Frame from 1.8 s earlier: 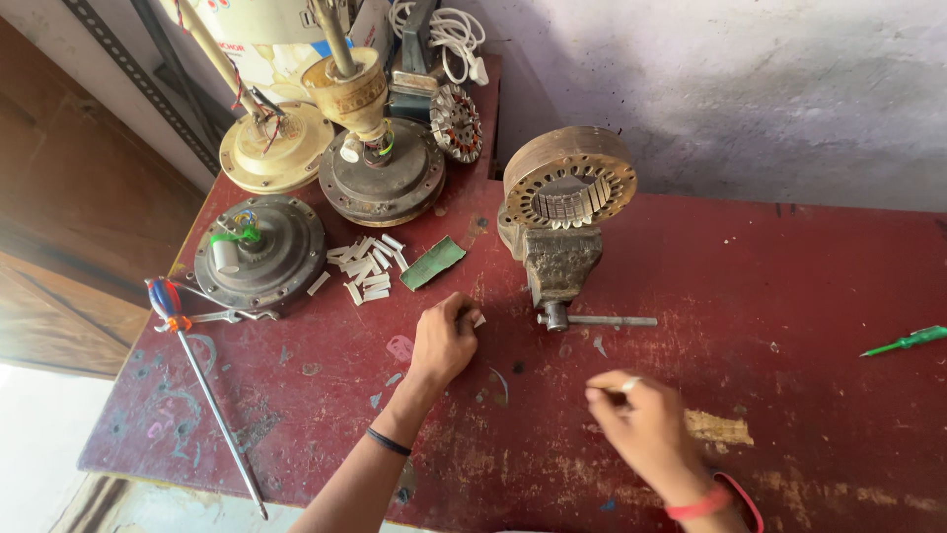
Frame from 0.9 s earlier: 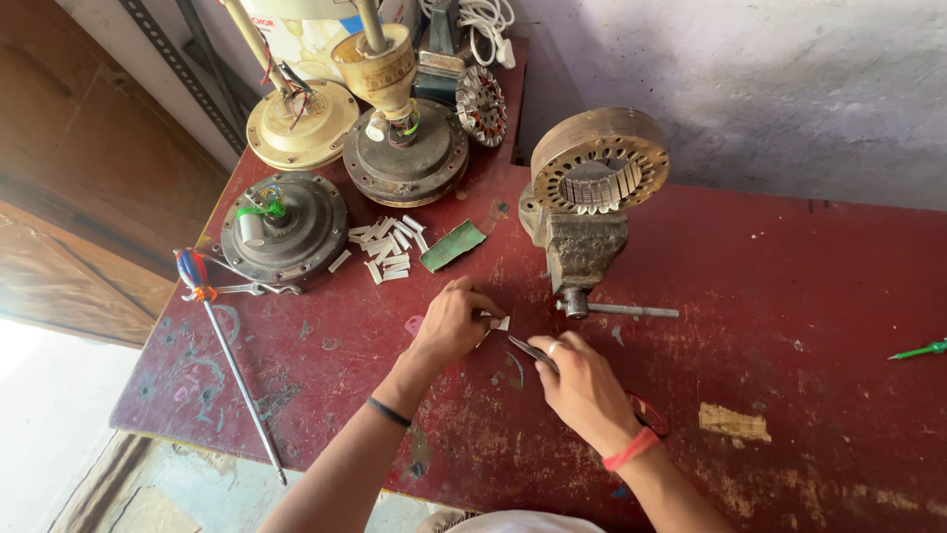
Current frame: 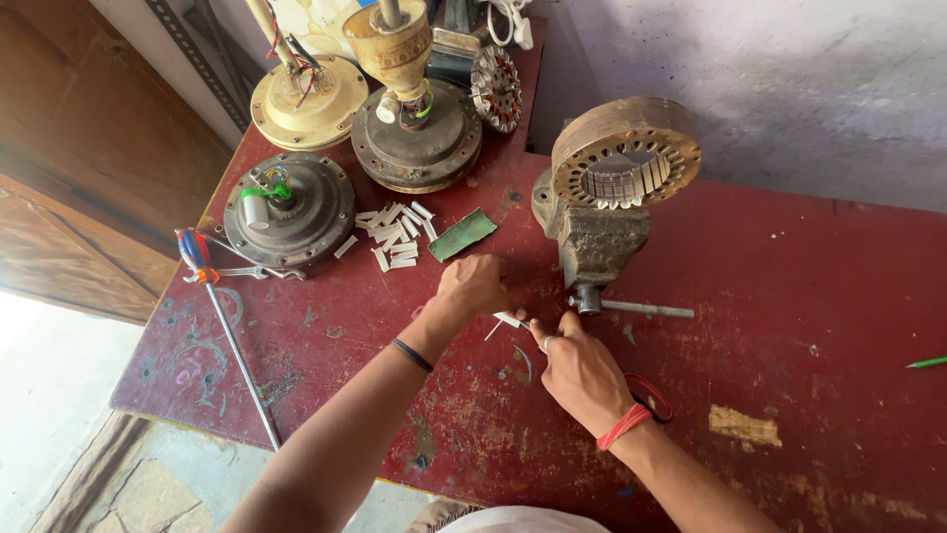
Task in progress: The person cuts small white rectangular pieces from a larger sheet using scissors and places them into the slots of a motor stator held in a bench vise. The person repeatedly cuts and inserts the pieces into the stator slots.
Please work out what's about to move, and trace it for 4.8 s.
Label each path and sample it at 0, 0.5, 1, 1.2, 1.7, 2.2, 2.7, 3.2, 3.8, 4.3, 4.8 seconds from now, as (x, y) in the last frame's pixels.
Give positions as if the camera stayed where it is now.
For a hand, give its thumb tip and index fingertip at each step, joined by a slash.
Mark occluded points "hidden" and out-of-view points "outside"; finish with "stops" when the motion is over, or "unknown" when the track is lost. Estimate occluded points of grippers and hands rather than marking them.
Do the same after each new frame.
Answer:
red and black scissors: (539, 333) (541, 330) (544, 333) (538, 344) (537, 332) (538, 327) (539, 329) (538, 337) (562, 331) (640, 407) (632, 397)
left hand: (523, 317)/(497, 290) (518, 300)/(514, 277) (520, 292)/(518, 274) (521, 293)/(518, 273) (520, 304)/(511, 283) (524, 306)/(512, 284) (523, 306)/(517, 277) (525, 308)/(517, 285) (516, 342)/(519, 312) (515, 350)/(518, 314) (513, 358)/(515, 315)
right hand: (561, 357)/(545, 335) (571, 361)/(543, 319) (569, 362)/(542, 321) (558, 365)/(535, 330) (556, 352)/(539, 323) (560, 358)/(539, 321) (562, 362)/(536, 322) (557, 363)/(537, 333) (566, 337)/(569, 339) (550, 344)/(540, 319) (551, 349)/(536, 320)

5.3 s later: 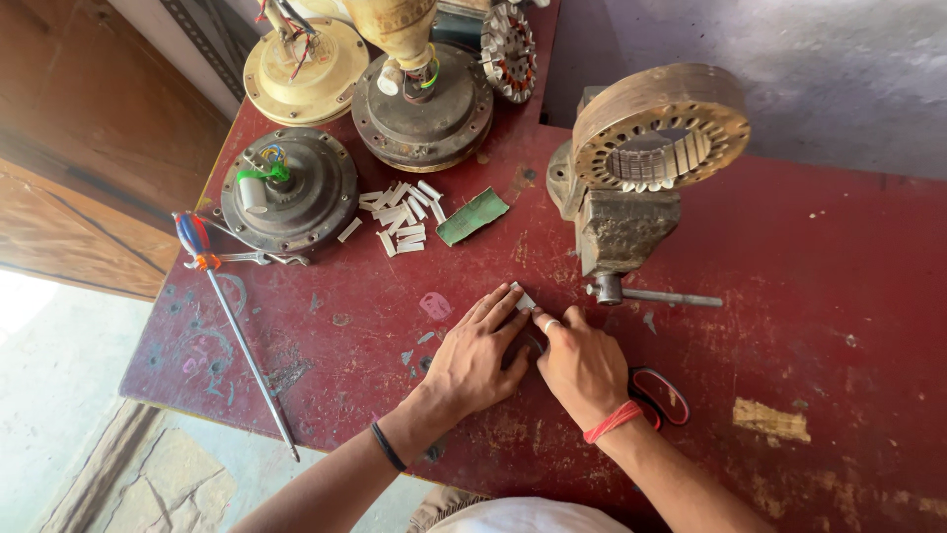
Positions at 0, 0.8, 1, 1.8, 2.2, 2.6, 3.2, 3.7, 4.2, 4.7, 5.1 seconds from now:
red and black scissors: (648, 391) (644, 410) (653, 412) (648, 402) (646, 413) (553, 325) (556, 339) (652, 372) (641, 372) (642, 375) (642, 384)
left hand: (524, 354)/(524, 308) (523, 360)/(523, 313) (521, 359)/(522, 313) (520, 348)/(523, 306) (524, 352)/(526, 309) (529, 339)/(516, 321) (514, 316)/(515, 290) (526, 305)/(513, 290) (533, 302)/(515, 280) stops

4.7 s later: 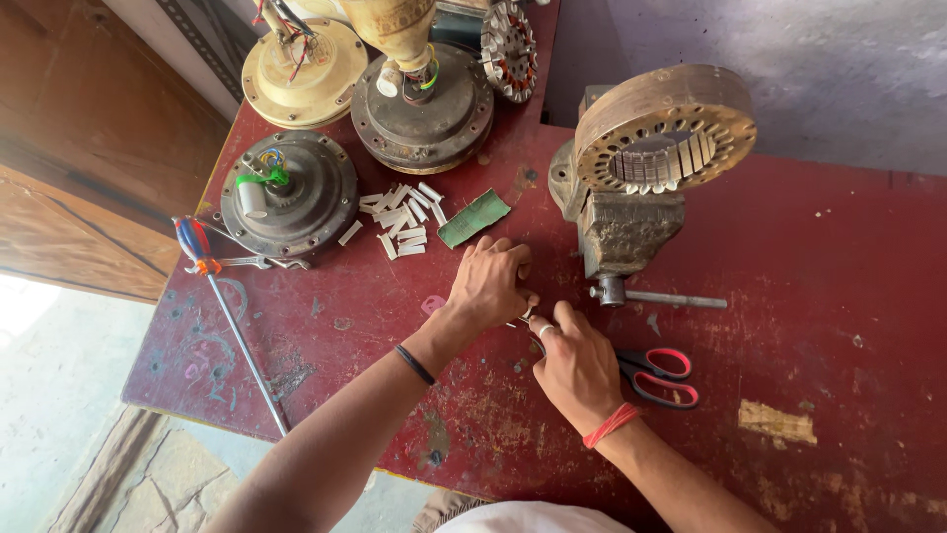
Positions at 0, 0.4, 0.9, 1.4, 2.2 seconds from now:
red and black scissors: (639, 372) (639, 381) (642, 371) (656, 402) (719, 410)
long white insulation paper strip: hidden hidden (155, 246) (498, 353) (448, 359)
right hand: (550, 356)/(539, 321) (554, 345)/(544, 312) (555, 342)/(542, 311) (553, 353)/(558, 342) (565, 374)/(579, 320)

